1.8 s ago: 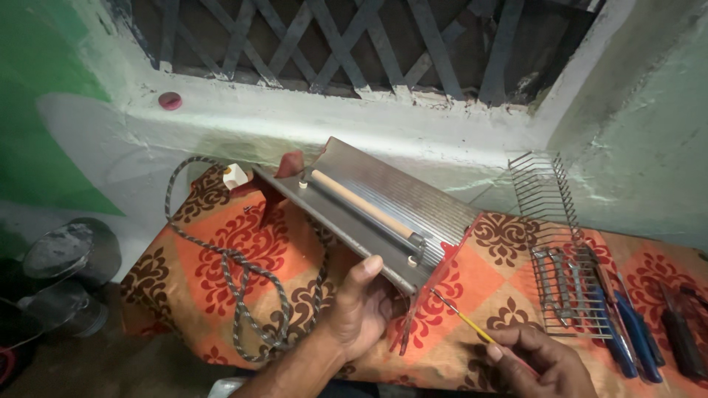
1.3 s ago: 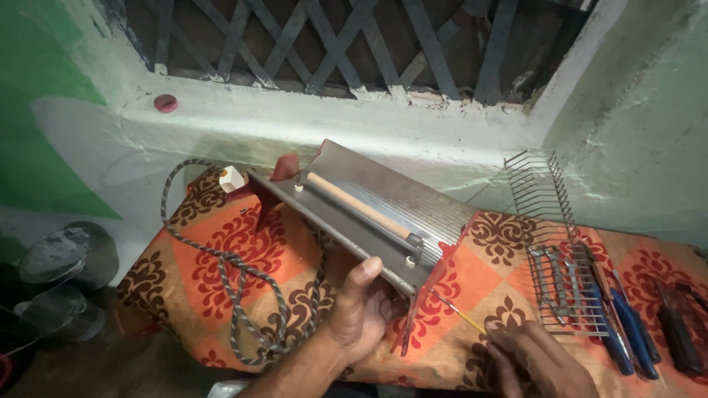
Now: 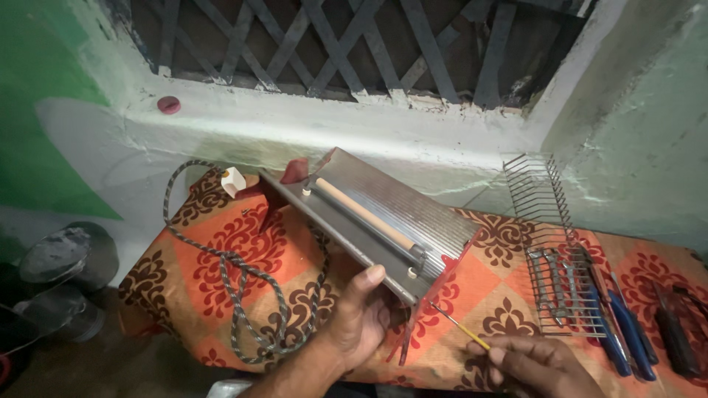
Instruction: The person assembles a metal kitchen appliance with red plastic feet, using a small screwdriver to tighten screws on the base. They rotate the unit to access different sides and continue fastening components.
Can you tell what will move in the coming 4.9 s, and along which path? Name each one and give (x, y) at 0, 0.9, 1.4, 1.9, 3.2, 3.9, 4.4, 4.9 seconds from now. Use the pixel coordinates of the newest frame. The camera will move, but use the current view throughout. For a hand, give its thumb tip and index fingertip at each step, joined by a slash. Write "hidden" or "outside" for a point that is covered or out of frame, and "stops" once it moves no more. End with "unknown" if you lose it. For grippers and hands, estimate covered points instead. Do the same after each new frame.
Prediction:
right hand: (497, 357)/(483, 351) (489, 348)/(484, 335) (487, 350)/(477, 342) (491, 357)/(491, 332) (484, 357)/(480, 338) (478, 362)/(476, 357) (476, 358)/(473, 346) (483, 358)/(481, 348)

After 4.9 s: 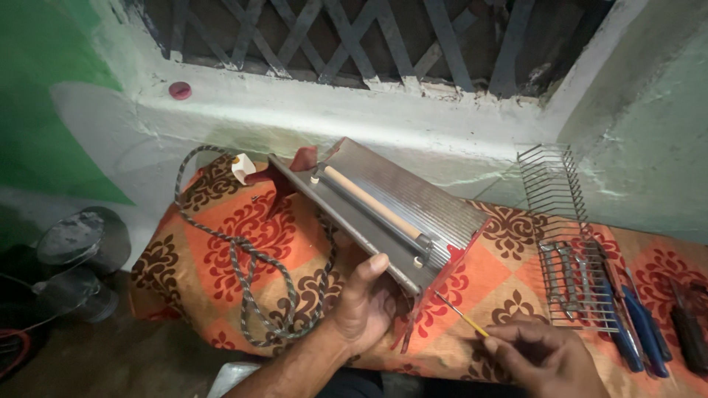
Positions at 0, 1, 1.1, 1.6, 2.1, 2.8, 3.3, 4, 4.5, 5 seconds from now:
small yellow screwdriver: (483, 333) (485, 332) (484, 330) (481, 336) (480, 325) (494, 299) (490, 275) stops
right hand: (491, 346)/(489, 337) (494, 347)/(495, 328) (498, 351)/(499, 328) (490, 343)/(478, 346) (492, 345)/(491, 321) (492, 324)/(493, 302) (472, 314)/(476, 302) (435, 302)/(445, 294) stops

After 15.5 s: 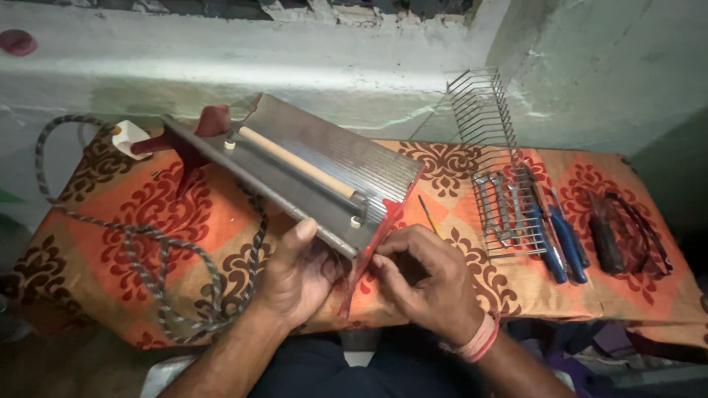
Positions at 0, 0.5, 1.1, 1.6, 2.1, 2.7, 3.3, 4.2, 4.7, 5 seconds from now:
left hand: (305, 224)/(340, 214) (305, 224)/(338, 212) (304, 225)/(341, 217) (308, 226)/(347, 219) (308, 226)/(344, 217) (308, 225)/(345, 216) (306, 226)/(346, 219) (309, 226)/(347, 219) (320, 228)/(361, 223) (323, 224)/(357, 213)
right hand: (378, 261)/(385, 251) (382, 259)/(386, 248) (381, 259)/(385, 251) (385, 262)/(386, 251) (382, 259)/(394, 241) (379, 272)/(391, 240) (382, 262)/(387, 250) (378, 258)/(385, 254) (381, 251)/(387, 245) (384, 250)/(388, 237)

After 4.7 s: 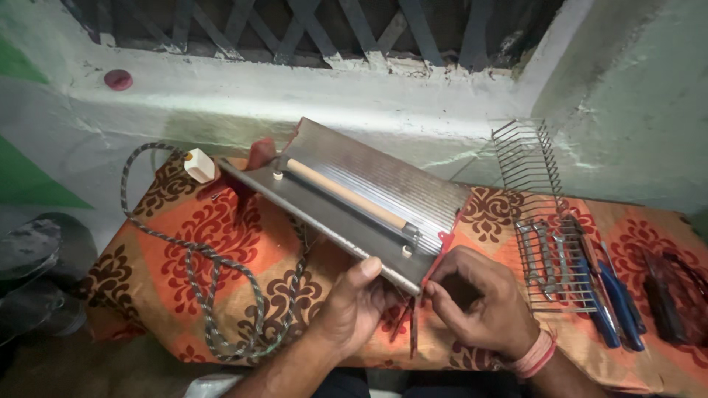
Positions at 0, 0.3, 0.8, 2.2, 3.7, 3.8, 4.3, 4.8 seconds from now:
left hand: (373, 260)/(410, 258) (375, 256)/(406, 247) (376, 254)/(406, 246) (370, 256)/(396, 244) (370, 260)/(395, 245) (373, 257)/(396, 244) (371, 254)/(411, 256) (371, 246)/(405, 244)

